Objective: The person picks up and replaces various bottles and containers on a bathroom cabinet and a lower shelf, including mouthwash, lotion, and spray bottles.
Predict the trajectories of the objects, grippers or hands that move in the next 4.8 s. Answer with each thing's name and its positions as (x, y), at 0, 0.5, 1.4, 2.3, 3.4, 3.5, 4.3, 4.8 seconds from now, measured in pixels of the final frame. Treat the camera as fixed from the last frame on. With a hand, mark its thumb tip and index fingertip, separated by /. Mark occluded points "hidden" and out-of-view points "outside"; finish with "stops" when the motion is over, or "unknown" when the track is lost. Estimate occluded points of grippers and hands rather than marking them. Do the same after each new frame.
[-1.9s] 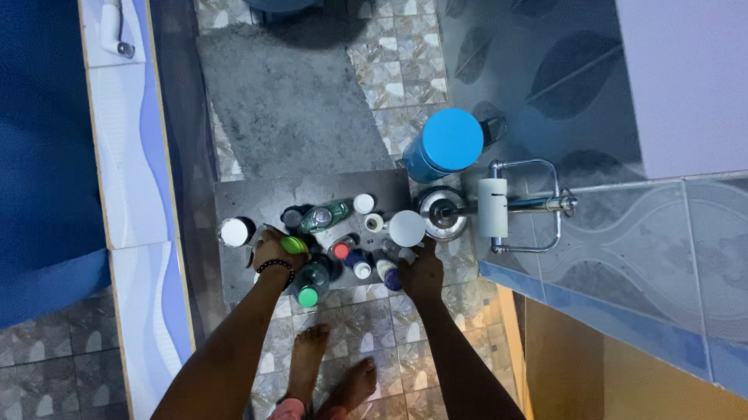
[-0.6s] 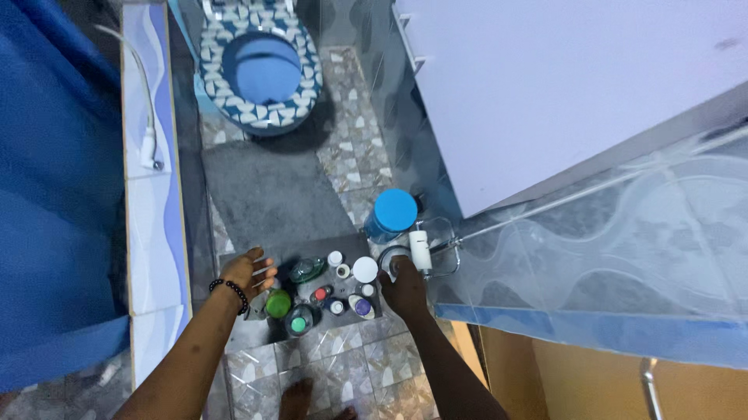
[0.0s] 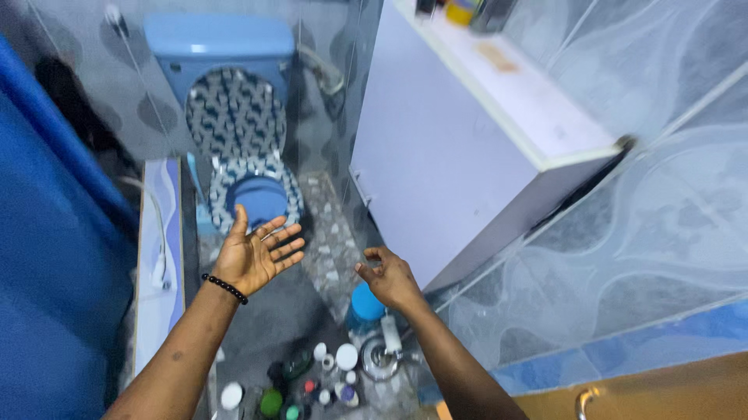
yellow tape roll with blue core: hidden (451, 21) (451, 21) (449, 46) hidden hidden hidden (427, 30)
white tube with purple cap: hidden hidden hidden (482, 11) hidden hidden (474, 33) (475, 3)
clear glass perfume bottle with black label: (493, 14) (493, 14) (464, 34) (486, 51) (497, 72) (496, 72) (496, 73) (504, 60)
left hand: (239, 207)/(283, 219) (363, 76)/(303, 14) (440, 40)/(423, 27) (456, 59)/(439, 28) (479, 24)/outside (475, 24)/outside (469, 36)/(460, 24) (455, 5)/(452, 8)
right hand: (358, 266)/(370, 252) (397, 110)/(407, 113) (458, 13)/outside (496, 29)/(495, 16) (495, 39)/(505, 27) (496, 40)/(504, 31) (494, 40)/(504, 30) (505, 30)/(525, 13)

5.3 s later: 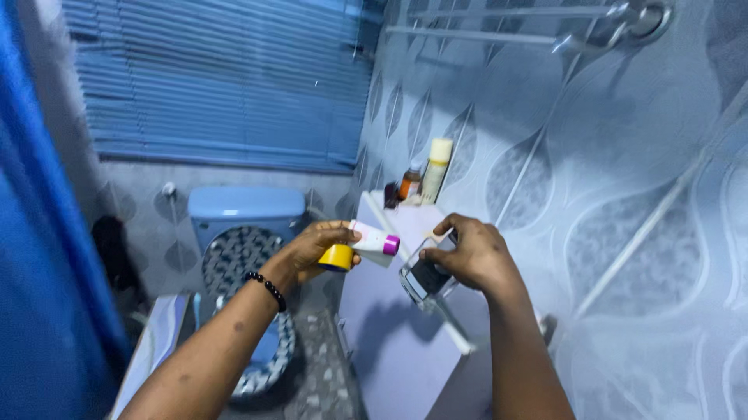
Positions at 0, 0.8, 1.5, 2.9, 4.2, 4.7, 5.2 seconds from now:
yellow tape roll with blue core: (335, 257) outside outside hidden outside outside hidden
white tube with purple cap: (374, 239) outside outside hidden hidden hidden hidden
clear glass perfume bottle with black label: (425, 275) outside outside hidden outside outside hidden
left hand: (358, 237)/(364, 237) outside outside outside outside outside/(136, 404) (71, 293)/(183, 271)
right hand: (425, 257)/(441, 236) outside outside outside outside (182, 419)/(210, 382) (212, 316)/(240, 284)

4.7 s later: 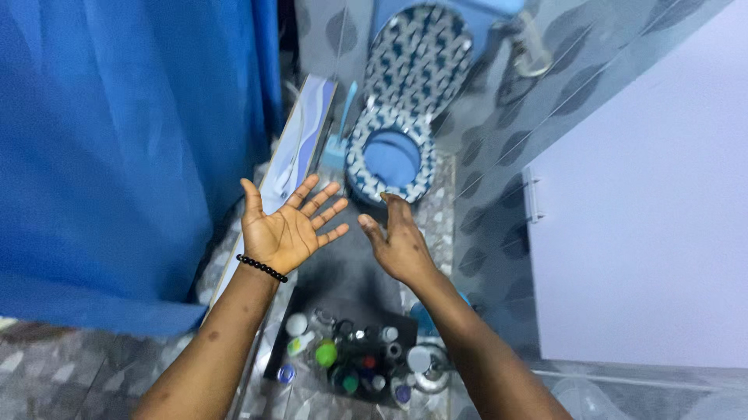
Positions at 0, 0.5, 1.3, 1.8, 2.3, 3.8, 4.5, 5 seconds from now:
left hand: (240, 180)/(320, 177) outside/(520, 19) outside outside outside outside outside outside
right hand: (363, 218)/(388, 193) (532, 121)/(545, 89) outside outside outside outside outside outside

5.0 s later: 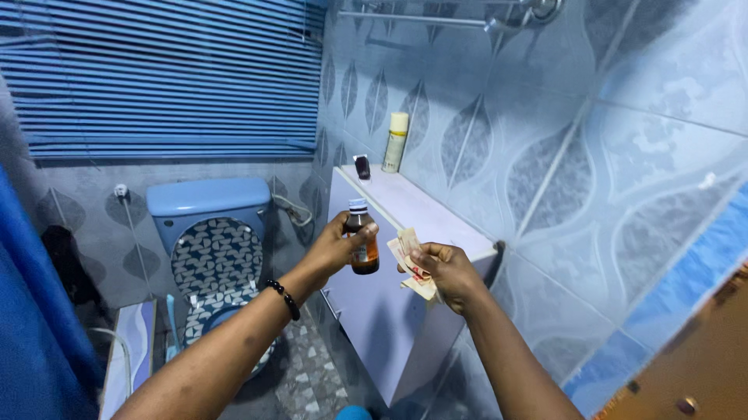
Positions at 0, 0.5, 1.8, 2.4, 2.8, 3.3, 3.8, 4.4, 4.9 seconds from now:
brown medicine bottle with orange label: (362, 238) (395, 291) outside outside outside outside outside outside outside
beige adhesive bandage packets: (413, 261) (448, 337) outside outside outside outside outside outside outside
left hand: (373, 230)/(367, 226) (405, 274)/(400, 269) outside outside outside outside outside outside outside
right hand: (412, 255)/(406, 260) (443, 316)/(445, 315) outside outside outside outside outside outside outside

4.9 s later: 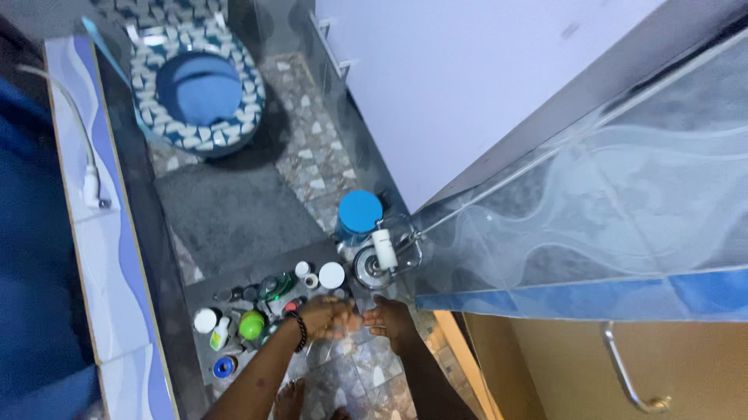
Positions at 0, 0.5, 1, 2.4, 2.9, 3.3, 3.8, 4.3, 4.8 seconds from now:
left hand: (352, 304)/(355, 314) (303, 163)/(309, 178) outside outside outside outside (584, 18)/outside (512, 271)/(476, 148) outside/(494, 345)
right hand: (376, 298)/(371, 307) (353, 227)/(350, 225) outside outside unknown

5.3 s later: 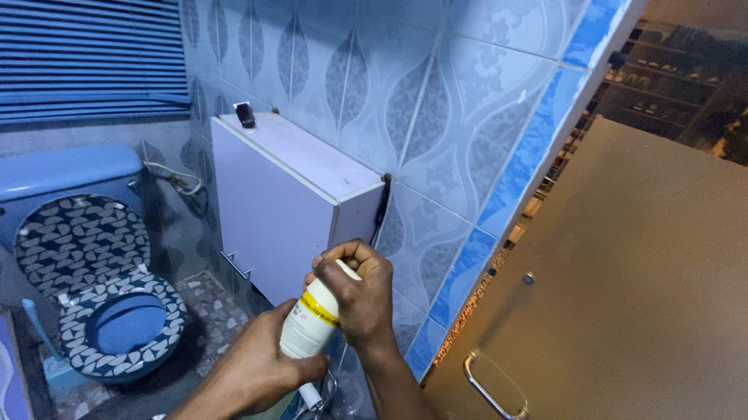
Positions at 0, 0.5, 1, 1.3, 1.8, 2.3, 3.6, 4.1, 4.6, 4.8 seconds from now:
cream spray can with yellow band: (313, 321) (329, 341) (289, 323) (318, 308) (288, 380) outside outside outside outside hidden
left hand: (330, 363)/(315, 323) (348, 341)/(362, 326) (273, 298)/(338, 306) (244, 292)/(269, 307) (285, 362)/(283, 363) outside outside outside (170, 308)/(173, 320) (180, 272)/(178, 263)
right hand: (321, 263)/(322, 263) (351, 245)/(345, 240) (312, 272)/(319, 228) (337, 260)/(362, 233) (301, 346)/(328, 326) outside outside outside (210, 300)/(211, 295) (214, 207)/(215, 208)

